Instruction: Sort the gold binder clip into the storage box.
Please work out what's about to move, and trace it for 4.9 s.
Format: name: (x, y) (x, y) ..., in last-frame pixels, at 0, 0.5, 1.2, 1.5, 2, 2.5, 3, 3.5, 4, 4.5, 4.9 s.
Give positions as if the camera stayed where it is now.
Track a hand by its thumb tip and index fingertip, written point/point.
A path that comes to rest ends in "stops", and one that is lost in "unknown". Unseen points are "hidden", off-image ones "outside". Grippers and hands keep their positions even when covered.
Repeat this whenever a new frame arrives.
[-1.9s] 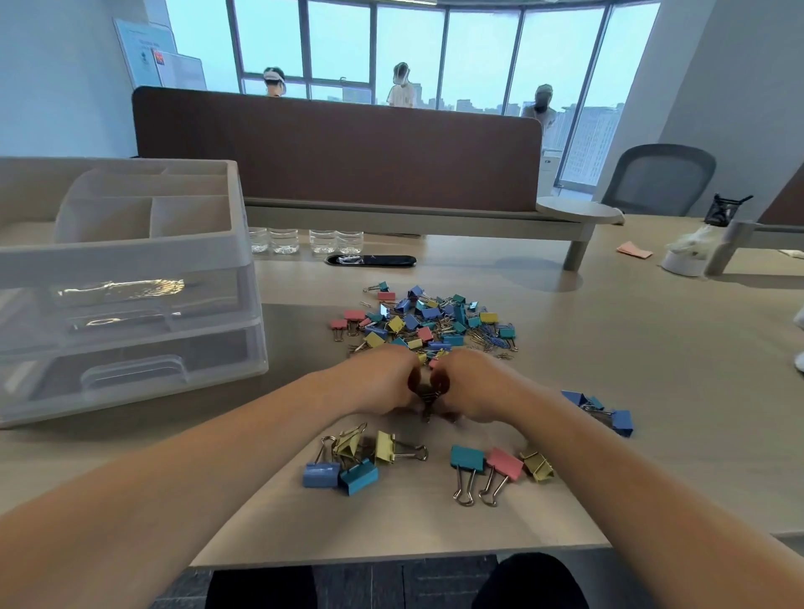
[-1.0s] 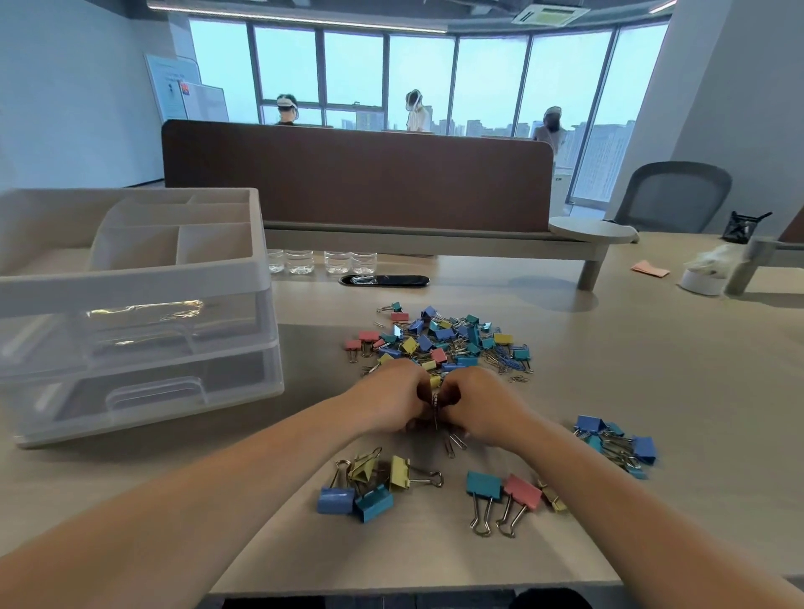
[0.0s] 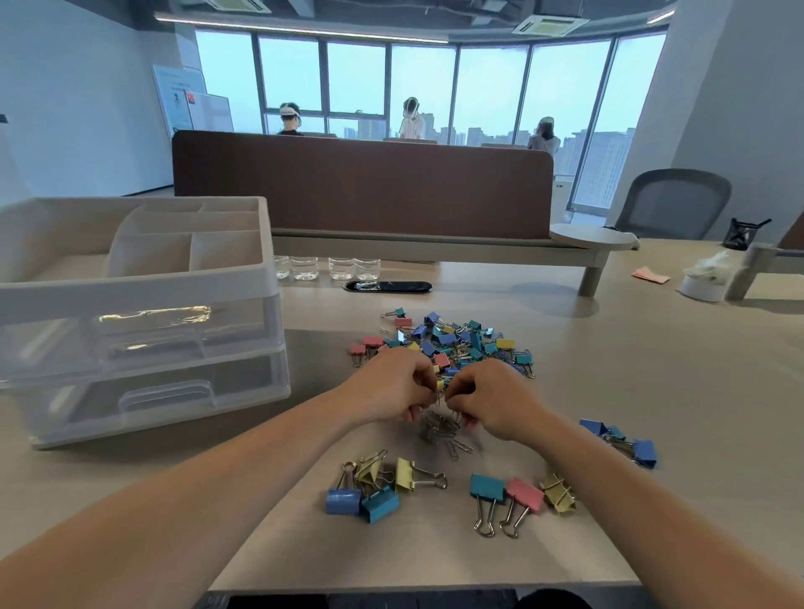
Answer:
bunch of rose-gold paper clips: (441, 399) (341, 288) (233, 252) hidden hidden hidden hidden hidden hidden hidden hidden
bunch of rose-gold paper clips: (441, 429) (441, 429) (441, 429) (441, 429) (441, 429) (442, 428) (442, 425) (439, 424) (438, 422) (438, 417) (422, 390)
left hand: (431, 393)/(431, 394) (326, 286)/(326, 286) (214, 231)/(224, 245) (218, 228)/(230, 234) (397, 364)/(394, 364) (419, 437)/(413, 419) (433, 427)/(430, 415) (430, 419)/(429, 411) (422, 413)/(424, 413) (417, 404)/(425, 409) (405, 381)/(400, 384)
right hand: (448, 400)/(444, 403) (350, 287)/(348, 293) (239, 239)/(238, 237) (251, 230)/(241, 230) (422, 356)/(422, 356) (447, 460)/(469, 444) (449, 427)/(446, 424) (451, 421)/(445, 417) (449, 417)/(443, 416) (448, 420)/(448, 418) (437, 398)/(439, 399)

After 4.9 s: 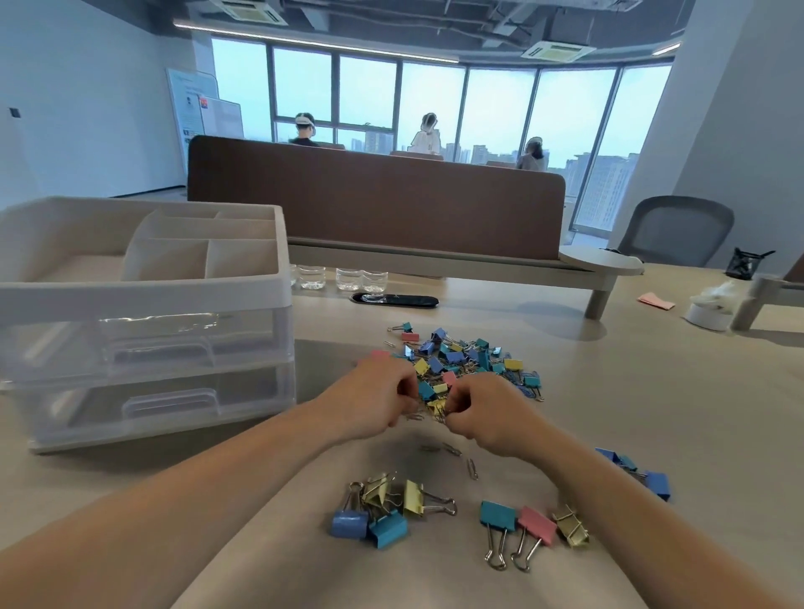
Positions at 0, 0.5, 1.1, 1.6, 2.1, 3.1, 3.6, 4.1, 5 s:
bunch of rose-gold paper clips: (431, 409) (314, 278) (244, 262) hidden hidden hidden hidden hidden hidden
small bunch of rose-gold paper clips: (450, 452) (450, 452) (450, 452) (450, 452) (450, 452) (446, 447) (417, 429) (410, 414) (400, 410)
left hand: (416, 400)/(411, 402) (291, 268)/(286, 268) (224, 244)/(235, 258) (327, 267)/(315, 282) (417, 424)/(424, 423) (410, 427)/(408, 426) (364, 416)/(364, 411) (373, 421)/(375, 402) (388, 409)/(390, 410)
right hand: (448, 419)/(450, 420) (332, 285)/(334, 292) (239, 252)/(247, 249) (338, 283)/(340, 288) (461, 448)/(477, 445) (449, 446)/(451, 439) (423, 423)/(420, 420) (428, 412)/(426, 409) (414, 414)/(411, 408)

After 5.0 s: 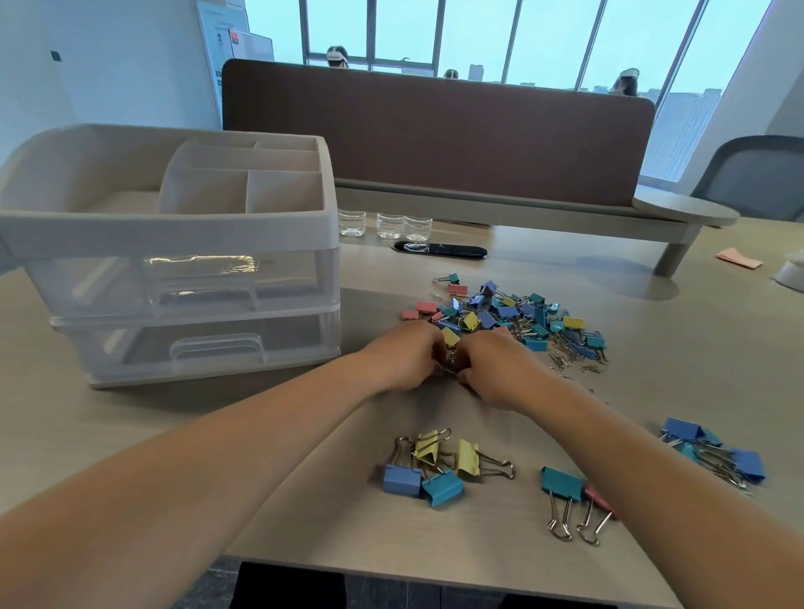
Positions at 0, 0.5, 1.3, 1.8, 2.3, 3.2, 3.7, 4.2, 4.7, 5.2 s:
small bunch of rose-gold paper clips: (450, 365) (451, 367) (448, 364) (361, 225) (286, 193) hidden hidden hidden hidden hidden
left hand: (437, 363)/(439, 364) (437, 370)/(437, 368) (434, 363)/(435, 363) (351, 221)/(354, 222) (271, 176)/(288, 187) (447, 302)/(446, 307) (452, 334)/(452, 330) (458, 325)/(455, 323) (486, 340)/(489, 334) (495, 362)/(505, 354)
right hand: (465, 370)/(461, 364) (470, 378)/(463, 375) (459, 362)/(456, 368) (370, 227)/(372, 233) (308, 181)/(295, 194) (477, 312)/(471, 316) (476, 347)/(461, 335) (476, 344)/(472, 335) (540, 332)/(525, 332) (508, 370)/(506, 349)

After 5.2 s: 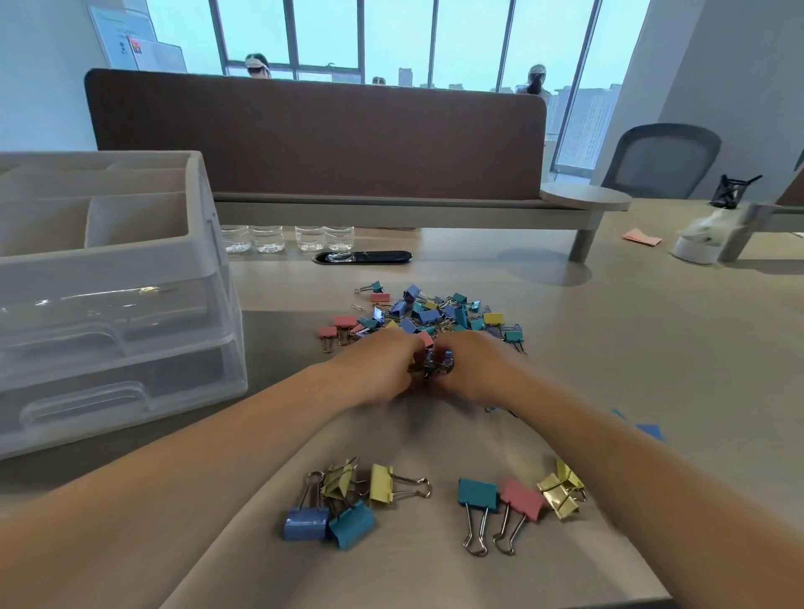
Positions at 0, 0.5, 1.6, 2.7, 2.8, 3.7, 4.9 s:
small yellow binder clip: hidden hidden (418, 351) (506, 346) (533, 346) (611, 390) hidden
small teal binder clip: hidden (460, 354) (455, 357) (576, 350) (597, 354) hidden hidden
left hand: (413, 372)/(421, 363) (413, 361)/(423, 361) (409, 352)/(407, 350) (513, 351)/(502, 347) (540, 352)/(521, 355) (610, 385)/(617, 369) (493, 398)/(493, 376)
right hand: (426, 379)/(425, 357) (441, 375)/(441, 367) (440, 372)/(442, 361) (544, 363)/(552, 355) (564, 363)/(570, 355) (627, 385)/(625, 372) (515, 400)/(500, 371)

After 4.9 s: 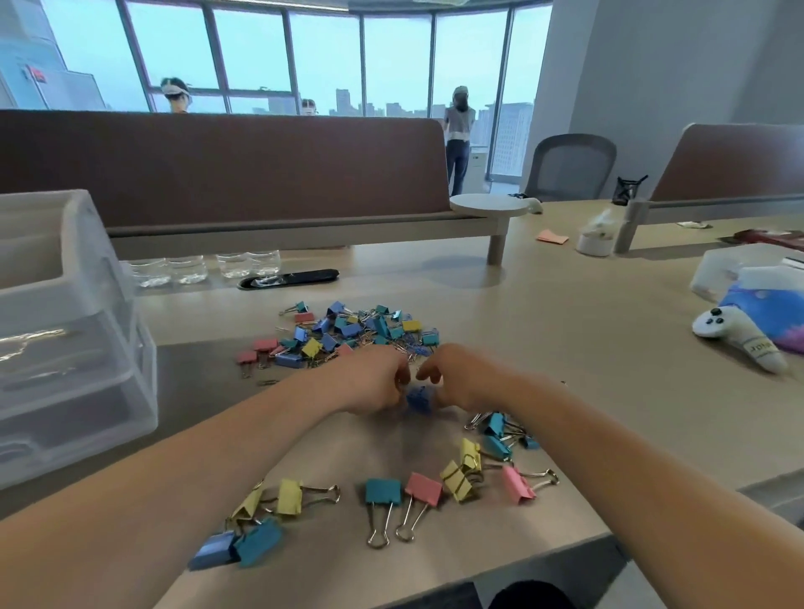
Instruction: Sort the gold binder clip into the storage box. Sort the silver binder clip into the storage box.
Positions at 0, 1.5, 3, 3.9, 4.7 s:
bunch of blue paper clips: (418, 398) (413, 398) (346, 371) outside hidden
left hand: (407, 400)/(409, 379) (394, 389)/(403, 392) (327, 366)/(321, 369) outside outside
right hand: (428, 399)/(416, 374) (429, 390)/(425, 397) (361, 374)/(363, 378) outside outside

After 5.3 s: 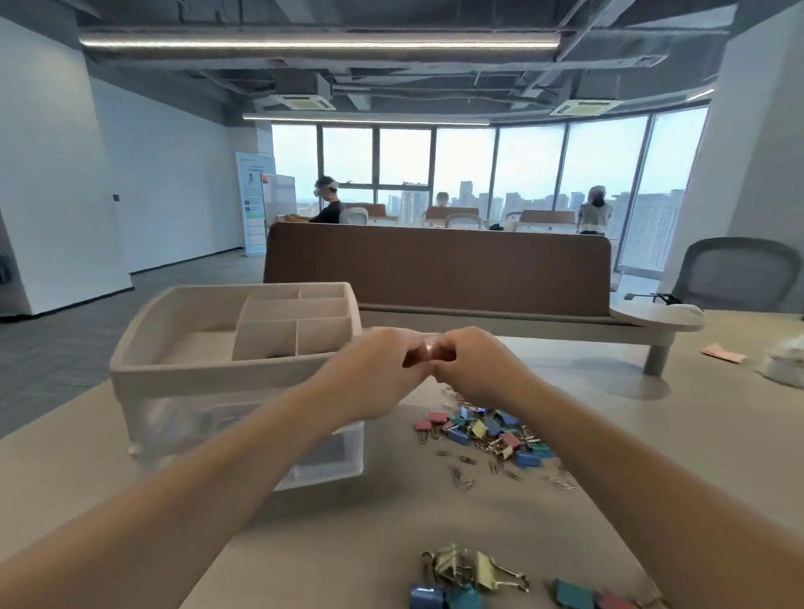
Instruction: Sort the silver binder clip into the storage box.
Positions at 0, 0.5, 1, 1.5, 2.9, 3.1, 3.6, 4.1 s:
left hand: (436, 360)/(430, 371) (464, 435)/(470, 438) (441, 460)/(458, 466) (480, 490)/(490, 468) (467, 433)/(477, 424) (469, 428)/(483, 406) (476, 434)/(488, 424) (479, 417)/(482, 403)
right hand: (428, 362)/(431, 378) (514, 447)/(498, 450) (483, 464)/(466, 462) (529, 458)/(509, 459) (502, 450)/(508, 437) (490, 452)/(512, 443) (503, 449)/(512, 449) (506, 451)/(512, 445)

